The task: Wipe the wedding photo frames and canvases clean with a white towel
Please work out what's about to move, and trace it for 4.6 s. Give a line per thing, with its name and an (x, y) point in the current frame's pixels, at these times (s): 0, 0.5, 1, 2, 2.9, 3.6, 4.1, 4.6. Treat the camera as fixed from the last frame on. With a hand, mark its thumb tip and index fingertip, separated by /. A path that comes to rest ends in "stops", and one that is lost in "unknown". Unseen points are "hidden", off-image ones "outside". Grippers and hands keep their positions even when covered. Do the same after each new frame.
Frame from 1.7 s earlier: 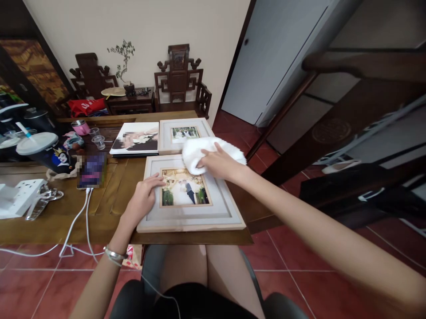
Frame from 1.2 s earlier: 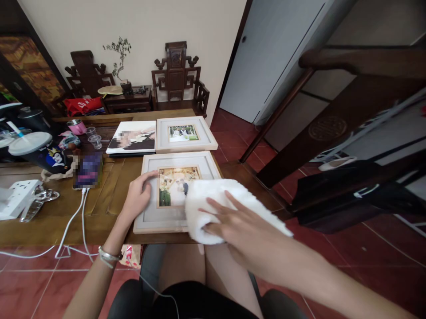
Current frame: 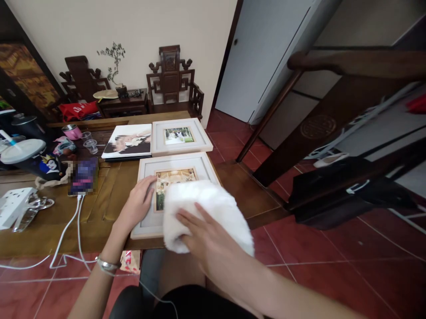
white towel: (206, 214) (211, 158) (207, 204) (217, 212) (210, 169) (218, 216) (249, 207) (204, 226)
white-framed wedding photo with golden backdrop: (176, 187) (179, 190) (177, 189) (177, 189) (178, 191) (175, 189) (160, 169) (145, 147)
left hand: (153, 188)/(159, 179) (154, 189)/(160, 179) (153, 188)/(158, 177) (154, 188)/(156, 178) (145, 192)/(157, 179) (147, 211)/(145, 205) unknown
right hand: (192, 247)/(178, 241) (213, 175)/(195, 167) (207, 235)/(184, 228) (230, 236)/(201, 249) (219, 190)/(198, 190) (228, 247)/(214, 252) (253, 236)/(251, 242) (245, 178)/(255, 197)

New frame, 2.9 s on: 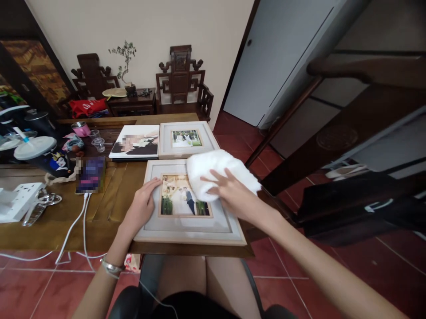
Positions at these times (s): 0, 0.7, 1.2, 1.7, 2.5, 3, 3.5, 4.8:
white towel: (218, 175) (224, 224) (258, 218) (209, 233) (209, 233) (209, 233) (209, 233) (191, 212)
white-framed wedding photo with golden backdrop: (186, 197) (182, 196) (169, 175) (156, 152) (189, 132) stops
left hand: (152, 195)/(165, 182) (154, 215)/(151, 207) unknown
right hand: (229, 199)/(205, 196) (236, 260)/(221, 264) (263, 252)/(261, 257) (261, 192)/(270, 213) (217, 138)/(220, 139) (214, 139)/(217, 140) (215, 137)/(218, 138) (212, 203)/(219, 210)

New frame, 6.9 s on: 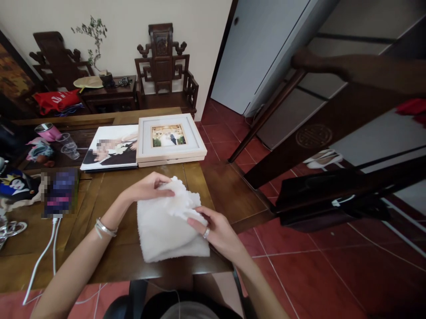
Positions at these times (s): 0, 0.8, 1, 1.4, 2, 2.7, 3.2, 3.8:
white towel: (172, 222) (177, 225) (181, 223) (181, 220) (182, 234) (182, 240) (187, 249) (179, 220)
left hand: (177, 196)/(179, 195) (192, 204)/(190, 196) (178, 225)/(176, 189) (146, 244)/(160, 218) (147, 240)/(159, 217) (146, 250)/(161, 220) (177, 240)/(175, 209) (166, 228)/(168, 205)
right hand: (190, 219)/(190, 218) (193, 218)/(192, 222) (197, 215)/(196, 219) (195, 202)/(197, 208) (200, 231)/(208, 233) (206, 227)/(217, 211) unknown

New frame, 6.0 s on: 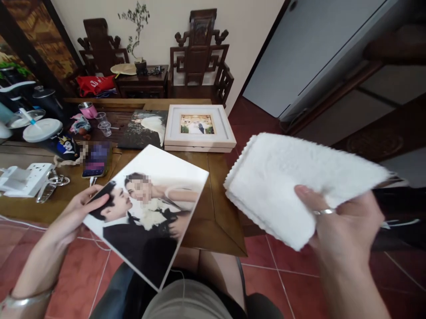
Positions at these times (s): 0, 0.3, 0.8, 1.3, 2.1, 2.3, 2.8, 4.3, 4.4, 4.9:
white towel: (296, 184) (279, 177) (271, 174) (231, 181) (212, 167) (167, 163) (202, 167) (221, 201) (219, 190) (217, 229)
white canvas portrait of bride and groom: (150, 208) (174, 213) (188, 187) (189, 186) (185, 192) (185, 192) (187, 193) (181, 189) stops
left hand: (112, 197)/(108, 193) (145, 192)/(141, 191) (159, 172)/(157, 162) (167, 185)/(155, 164) (163, 197)/(165, 183) (164, 197)/(163, 184) (163, 196)/(166, 183) (163, 197)/(161, 177) stops
right hand: (290, 186)/(313, 179) (285, 195)/(297, 208) (282, 196)/(276, 193) (249, 203)/(228, 192) (219, 189)/(195, 177) (172, 177)/(151, 173) (204, 181)/(184, 172) (232, 231)/(204, 223) (227, 214)/(202, 204) (230, 262)/(201, 256)

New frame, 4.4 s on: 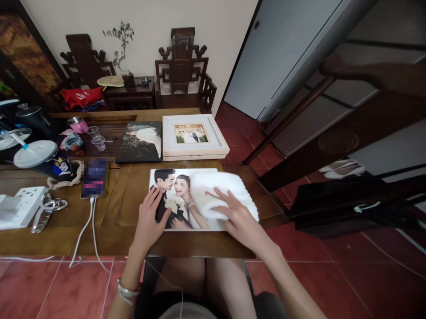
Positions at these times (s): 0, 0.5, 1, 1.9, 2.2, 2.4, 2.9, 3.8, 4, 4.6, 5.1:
white towel: (222, 196) (226, 235) (213, 172) (213, 173) (221, 192) (230, 227) (210, 172) (212, 171) (213, 185) (210, 176) (223, 224)
right hand: (233, 219)/(208, 212) (243, 267)/(215, 266) (221, 183)/(198, 177) (220, 184)/(197, 179) (230, 213)/(204, 206) (248, 258)/(219, 257) (214, 184)/(193, 177) (218, 180)/(195, 175) (223, 203)/(199, 197) (218, 192)/(196, 186) (237, 252)/(218, 258)

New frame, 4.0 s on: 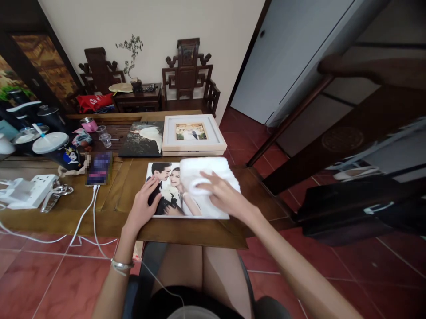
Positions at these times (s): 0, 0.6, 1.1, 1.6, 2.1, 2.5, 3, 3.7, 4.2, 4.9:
white towel: (208, 177) (206, 170) (216, 214) (204, 168) (197, 197) (193, 177) (211, 186) (217, 219) (208, 165) (208, 181)
right hand: (218, 195)/(194, 189) (214, 185)/(192, 179) (228, 241)/(210, 246) (207, 184)/(189, 177) (207, 220)/(184, 217) (191, 194)/(175, 186) (220, 206)/(195, 200) (231, 249)/(205, 249) (216, 176)/(196, 172) (217, 198)/(194, 192)

